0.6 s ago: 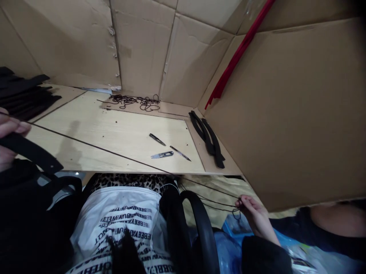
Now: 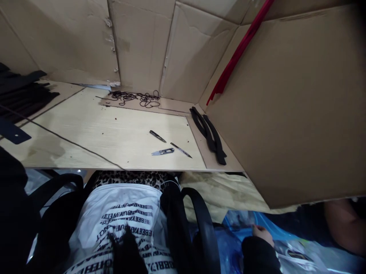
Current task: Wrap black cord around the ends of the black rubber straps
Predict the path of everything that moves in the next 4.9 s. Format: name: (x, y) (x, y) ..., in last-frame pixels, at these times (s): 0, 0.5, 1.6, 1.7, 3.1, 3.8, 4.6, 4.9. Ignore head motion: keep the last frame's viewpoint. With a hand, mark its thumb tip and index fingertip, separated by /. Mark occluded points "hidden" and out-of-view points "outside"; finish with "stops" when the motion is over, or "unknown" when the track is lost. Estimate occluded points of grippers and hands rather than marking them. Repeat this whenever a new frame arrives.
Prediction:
curved black rubber strap: hidden (62, 110) (148, 144) (148, 142) (167, 139) (177, 154) (188, 146) (198, 146)
black wrapping cord: (71, 142) (101, 155) (140, 180) (141, 179) (142, 182) (152, 182) (162, 177) (172, 172)
right hand: (253, 220)/(255, 228) (195, 203)/(188, 194) (145, 175)/(141, 182) (145, 175)/(142, 182) (143, 179)/(138, 170) (153, 166)/(154, 169) (162, 159)/(162, 161) (171, 151)/(168, 157)

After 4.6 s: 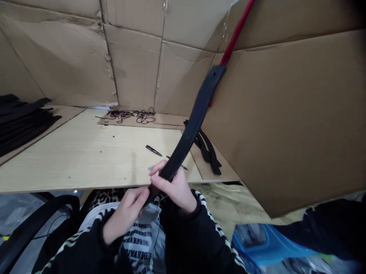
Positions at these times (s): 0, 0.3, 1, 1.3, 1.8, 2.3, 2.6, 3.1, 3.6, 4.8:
curved black rubber strap: (176, 160) (184, 159) (180, 172) (188, 162) (186, 156) (195, 165) (198, 170) (206, 182) (205, 174) (223, 173)
black wrapping cord: (153, 191) (163, 186) (158, 198) (164, 182) (171, 181) (173, 186) (172, 201) (175, 207) (179, 201) (182, 185)
left hand: (149, 188)/(143, 209) (152, 190)/(150, 210) (150, 195)/(144, 224) (151, 189)/(147, 203) (153, 194)/(155, 210) (158, 196)/(157, 209) (156, 196)/(154, 233) (160, 201)/(155, 235) (167, 197)/(161, 227) (158, 198)/(156, 199)
right hand: (151, 174)/(152, 175) (159, 166)/(157, 172) (160, 179)/(160, 179) (163, 164)/(166, 170) (170, 163)/(171, 167) (174, 163)/(176, 168) (175, 177)/(176, 181) (178, 186)/(176, 191) (188, 181)/(182, 182) (205, 169)/(196, 171)

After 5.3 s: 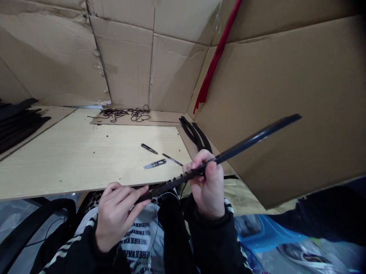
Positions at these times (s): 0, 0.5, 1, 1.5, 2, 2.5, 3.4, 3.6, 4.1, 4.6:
curved black rubber strap: (201, 168) (201, 157) (195, 143) (191, 142) (188, 154) (190, 155) (188, 155) (188, 155) (186, 153) (172, 151)
black wrapping cord: (173, 183) (169, 175) (164, 167) (163, 163) (161, 171) (154, 178) (152, 179) (152, 179) (152, 178) (151, 183)
left hand: (147, 198)/(148, 195) (147, 195)/(147, 186) (139, 195)/(141, 186) (138, 191)/(140, 185) (139, 194)/(141, 186) (141, 195)/(142, 188) (141, 195)/(143, 188) (141, 194)/(142, 187) (143, 194)/(144, 185) (140, 193)/(143, 214)
right hand: (204, 160)/(195, 167) (192, 163)/(187, 148) (179, 163)/(174, 161) (184, 156)/(180, 151) (175, 167)/(169, 154) (159, 180)/(155, 166) (158, 182)/(152, 169) (157, 182)/(152, 169) (156, 181)/(152, 168) (156, 178)/(158, 178)

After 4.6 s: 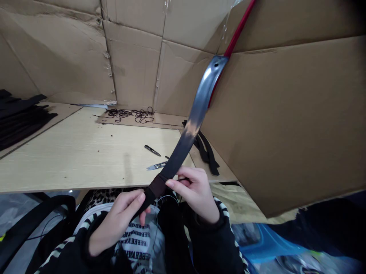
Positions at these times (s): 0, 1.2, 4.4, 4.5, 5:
curved black rubber strap: (179, 155) hidden hidden hidden (135, 184)
black wrapping cord: (160, 185) (158, 181) (175, 167) (177, 168) (168, 169)
right hand: (165, 180)/(166, 180) (181, 194)/(178, 203) (189, 156)/(187, 164) (193, 163)/(188, 171) (184, 166)/(181, 177)

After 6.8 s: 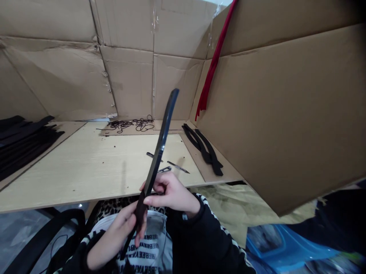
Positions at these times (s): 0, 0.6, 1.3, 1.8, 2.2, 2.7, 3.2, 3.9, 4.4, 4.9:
curved black rubber strap: (150, 179) (140, 185) (129, 189) (128, 190) (127, 189) (69, 184) (84, 179) (85, 180) (89, 178) (90, 181)
black wrapping cord: (144, 204) (143, 211) (143, 209) (144, 209) (145, 211) (134, 200) (139, 206) (141, 206) (136, 207) (138, 207)
left hand: (136, 207)/(145, 221) (141, 205)/(147, 209) (135, 198)/(140, 204) (131, 199)/(138, 205) (134, 206)/(136, 211) (110, 193)/(105, 200) (129, 198)/(133, 199) (133, 200)/(133, 201) (131, 196)/(133, 202) (134, 201)/(133, 201)
right hand: (143, 205)/(139, 191) (143, 212)/(141, 206) (150, 211)/(150, 211) (153, 211)/(154, 213) (152, 214)/(153, 215) (157, 197)/(156, 200) (145, 197)/(143, 202) (144, 191)/(143, 193) (139, 201)/(136, 198) (139, 200)/(134, 199)

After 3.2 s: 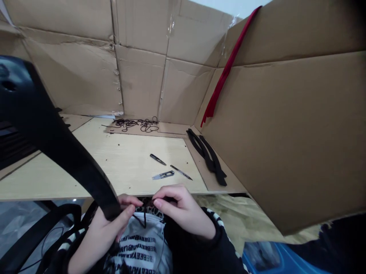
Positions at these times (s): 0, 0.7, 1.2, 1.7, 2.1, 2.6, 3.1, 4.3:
curved black rubber strap: (91, 177) (92, 177) (96, 176) (97, 179) (93, 182) (108, 176) (107, 178) (114, 171)
black wrapping cord: (145, 211) (147, 211) (142, 212) (144, 212) (139, 218) (142, 220) (141, 221) (142, 219)
left hand: (134, 201)/(137, 202) (139, 204)/(137, 204) (137, 200)/(137, 206) (140, 204)/(138, 204) (136, 205)/(134, 209) (140, 212)/(138, 212) (139, 209)/(138, 211) (141, 207)/(141, 208)
right hand: (153, 203)/(149, 208) (152, 196)/(150, 198) (146, 206)/(143, 203) (146, 205)/(140, 203) (143, 209)/(138, 207) (146, 209)/(144, 211) (147, 214)/(142, 212) (145, 211)/(147, 212)

